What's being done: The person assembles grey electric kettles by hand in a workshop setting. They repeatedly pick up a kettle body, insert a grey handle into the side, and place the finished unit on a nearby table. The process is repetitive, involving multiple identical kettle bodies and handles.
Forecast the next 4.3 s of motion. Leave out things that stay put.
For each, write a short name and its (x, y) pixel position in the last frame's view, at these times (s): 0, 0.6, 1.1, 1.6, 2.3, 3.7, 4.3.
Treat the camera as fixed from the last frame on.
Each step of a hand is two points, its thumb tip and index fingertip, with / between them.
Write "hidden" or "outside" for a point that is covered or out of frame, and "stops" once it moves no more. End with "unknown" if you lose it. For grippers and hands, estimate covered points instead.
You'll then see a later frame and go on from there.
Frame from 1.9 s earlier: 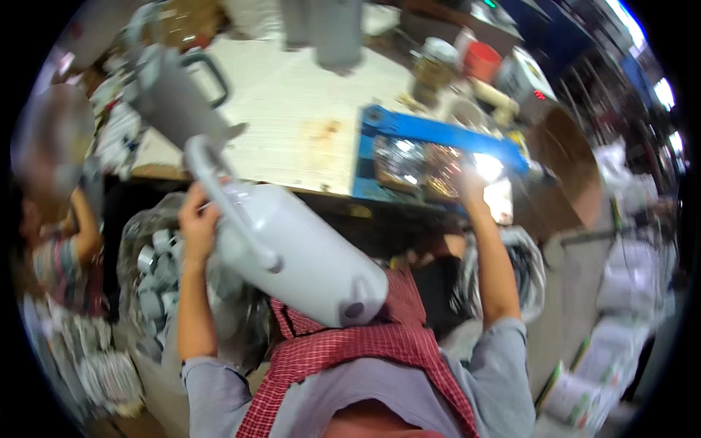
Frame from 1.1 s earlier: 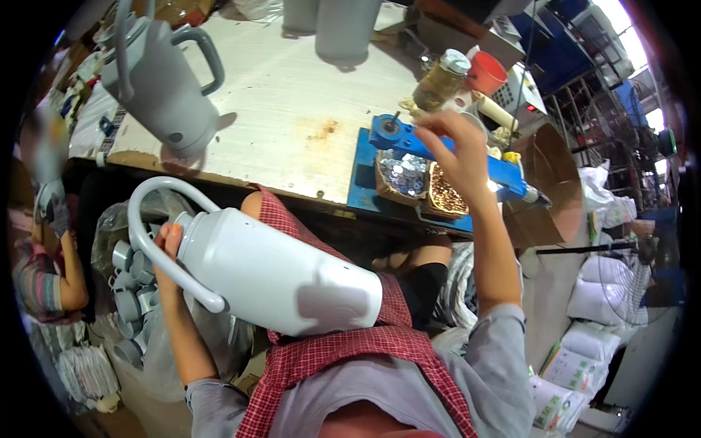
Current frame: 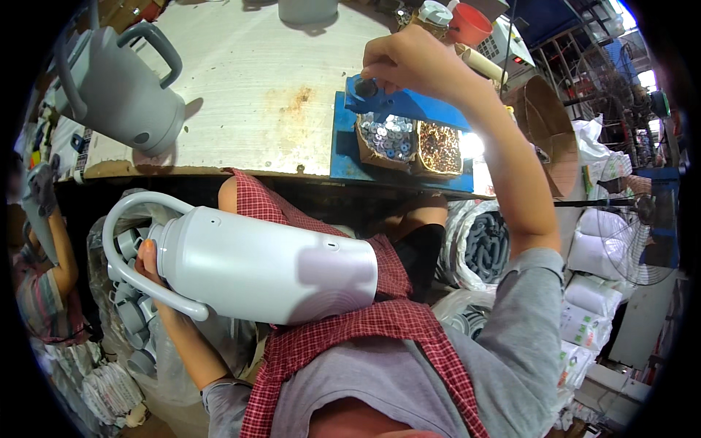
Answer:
grey kettle body with loop handle: (269, 268) (268, 265) (231, 183) (289, 123) (407, 106) (337, 85) (377, 94)
left hand: (146, 240)/(161, 244) (146, 239)/(158, 256) (111, 242)/(121, 227) (139, 183)/(155, 170) (284, 105)/(294, 134) (236, 109)/(226, 101) (254, 98)/(262, 92)
right hand: (370, 75)/(373, 70) (389, 138)/(387, 131) (393, 72)/(389, 62) (421, 134)/(419, 112) (512, 148)/(503, 148) (462, 238)/(468, 230) (549, 219)/(563, 221)

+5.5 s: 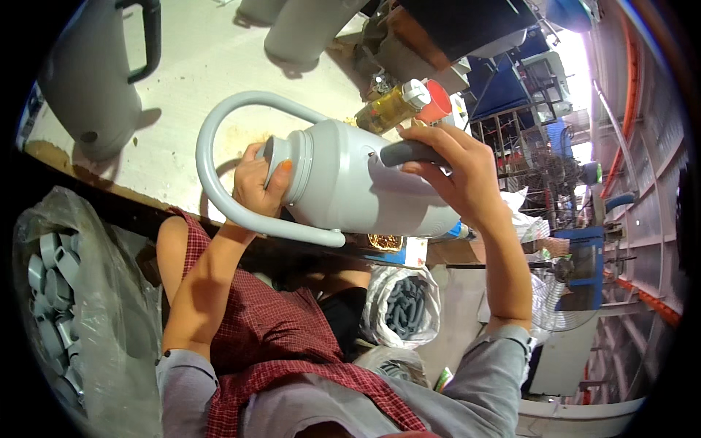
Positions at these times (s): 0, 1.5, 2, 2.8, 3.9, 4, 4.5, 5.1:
grey kettle body with loop handle: (361, 184) (361, 186) (331, 185) (194, 184) (193, 202) (195, 204) (195, 207) (181, 213)
dark grey side handle: (414, 153) (399, 149) (395, 111) (145, 77) (132, 93) (137, 96) (129, 102) (109, 118)
left hand: (290, 162)/(283, 185) (298, 156)/(290, 164) (184, 113)/(209, 131) (57, 242)/(76, 222) (54, 263)/(69, 232) (55, 262)/(71, 233) (59, 268)/(76, 238) (59, 285)/(72, 256)
right hand: (408, 168)/(412, 134) (389, 162)/(395, 133) (371, 126)/(399, 78) (378, 218)/(383, 210) (355, 147)/(367, 153) (354, 148)/(367, 155) (349, 145)/(368, 153) (369, 189)/(374, 177)

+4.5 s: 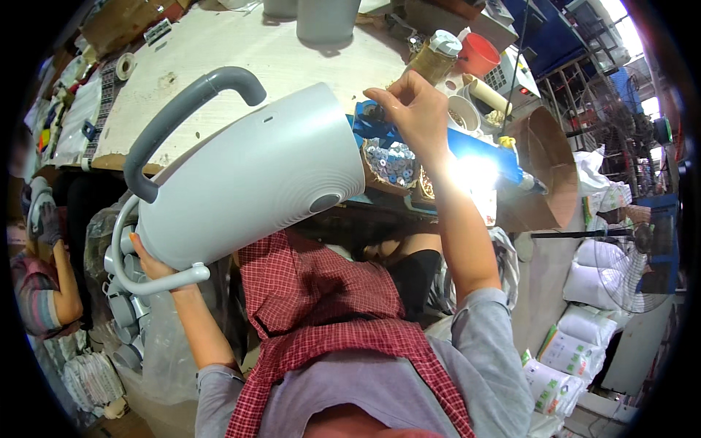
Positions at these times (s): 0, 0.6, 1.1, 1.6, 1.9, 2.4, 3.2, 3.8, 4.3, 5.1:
grey kettle body with loop handle: (254, 178) (242, 185) (250, 178) (256, 182) (265, 181) (303, 141) (311, 145) (315, 141) (302, 143) (226, 168)
dark grey side handle: (181, 106) (167, 122) (175, 111) (191, 115) (203, 109) (274, 75) (289, 55) (238, 71) (291, 46) (164, 86)
left hand: (131, 237)/(148, 215) (130, 251)/(145, 230) (129, 245)/(145, 224) (132, 235)/(149, 216) (135, 227)/(152, 209) (147, 183)/(172, 171) (175, 154)/(202, 156) (171, 145)/(195, 146) (200, 135)/(214, 138) (200, 183)/(216, 182)
right hand: (369, 95)/(392, 100) (398, 132)/(400, 120) (394, 165)/(389, 158) (422, 148)/(415, 142) (399, 102)/(392, 94) (429, 146)/(435, 114) (400, 72)/(408, 32) (380, 82)/(375, 53) (368, 82)/(368, 60) (429, 366)/(443, 354)

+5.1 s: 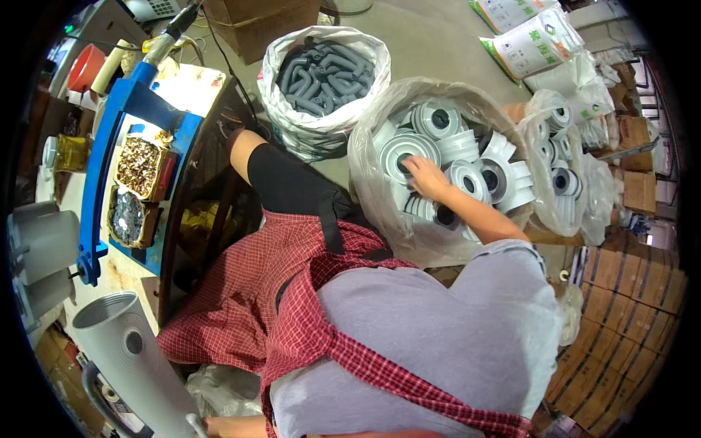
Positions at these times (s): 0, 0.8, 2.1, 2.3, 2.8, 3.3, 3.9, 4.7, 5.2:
grey kettle body with loop handle: (137, 367) (205, 289) (172, 374) (168, 358) (157, 388) (122, 395) stops
grey kettle body with loop handle: (46, 243) (46, 243) (46, 243) (46, 243) (46, 243) (46, 243) (166, 357) (219, 354) (151, 391)
dark grey side handle: (101, 403) (132, 320) (163, 432) (154, 414) (139, 412) (87, 353) (86, 386) stops
round grey kettle base cap: (410, 158) (210, 165) (107, 263) (118, 253) (98, 286) (149, 363) (145, 365) (139, 366) (139, 366)
left hand: (149, 384)/(152, 367) (177, 399)/(172, 378) outside outside outside unknown
right hand: (412, 179)/(403, 160) (196, 280)/(144, 218) unknown

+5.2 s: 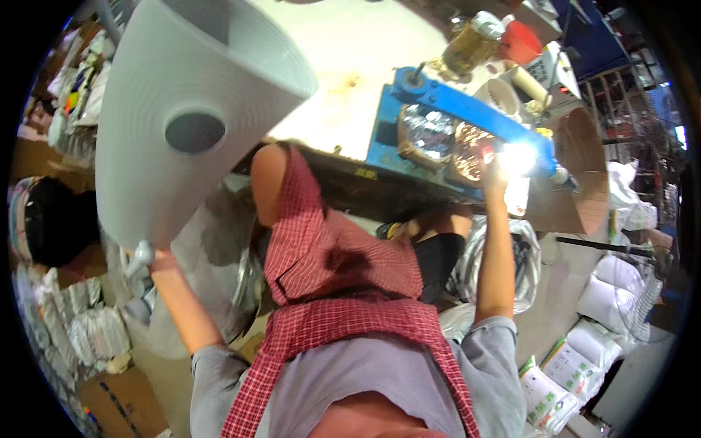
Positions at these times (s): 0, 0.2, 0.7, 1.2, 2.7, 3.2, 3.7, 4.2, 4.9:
grey kettle body with loop handle: (186, 109) (246, 140) (254, 152) (194, 128) (269, 126) (289, 121) (369, 107) (449, 121) (446, 124)
left hand: (119, 208)/(131, 188) (131, 216)/(143, 196) (139, 211)/(151, 193) (123, 212)/(133, 191) (141, 179)/(155, 158) (156, 169)/(173, 150) (212, 98)/(235, 92) (338, 81)/(352, 95) (337, 79)/(344, 104)
right hand: (477, 156)/(483, 153) (483, 143)/(483, 141) (420, 64)/(426, 64) (327, 164)/(332, 141) (446, 71)/(446, 59) (438, 78)/(430, 61) (486, 139)/(483, 125) (539, 164)/(537, 157) (539, 167)/(538, 159)

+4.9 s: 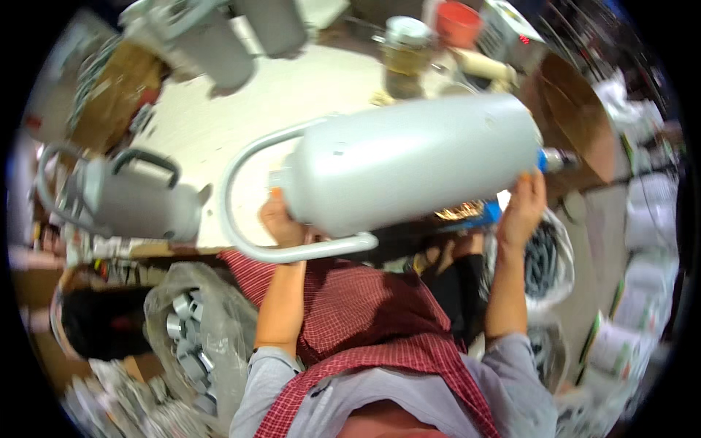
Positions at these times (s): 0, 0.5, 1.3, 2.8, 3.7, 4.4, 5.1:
grey kettle body with loop handle: (411, 164) (403, 163) (347, 151) (359, 176) (354, 179) (377, 169) (248, 225)
dark grey side handle: hidden hidden hidden (355, 134) (354, 128) (348, 125) (185, 144)
left hand: (277, 190)/(296, 208) (271, 194)/(299, 202) (248, 203)/(244, 181) (310, 194)/(314, 183) (309, 197)/(313, 181) (285, 174)/(309, 176) (157, 333)/(161, 305)
right hand: (521, 173)/(518, 162) (520, 167)/(516, 155) (541, 259)/(549, 251) (357, 152)/(344, 121) (359, 150)/(338, 124) (344, 152)/(352, 117) (436, 192)/(428, 188)

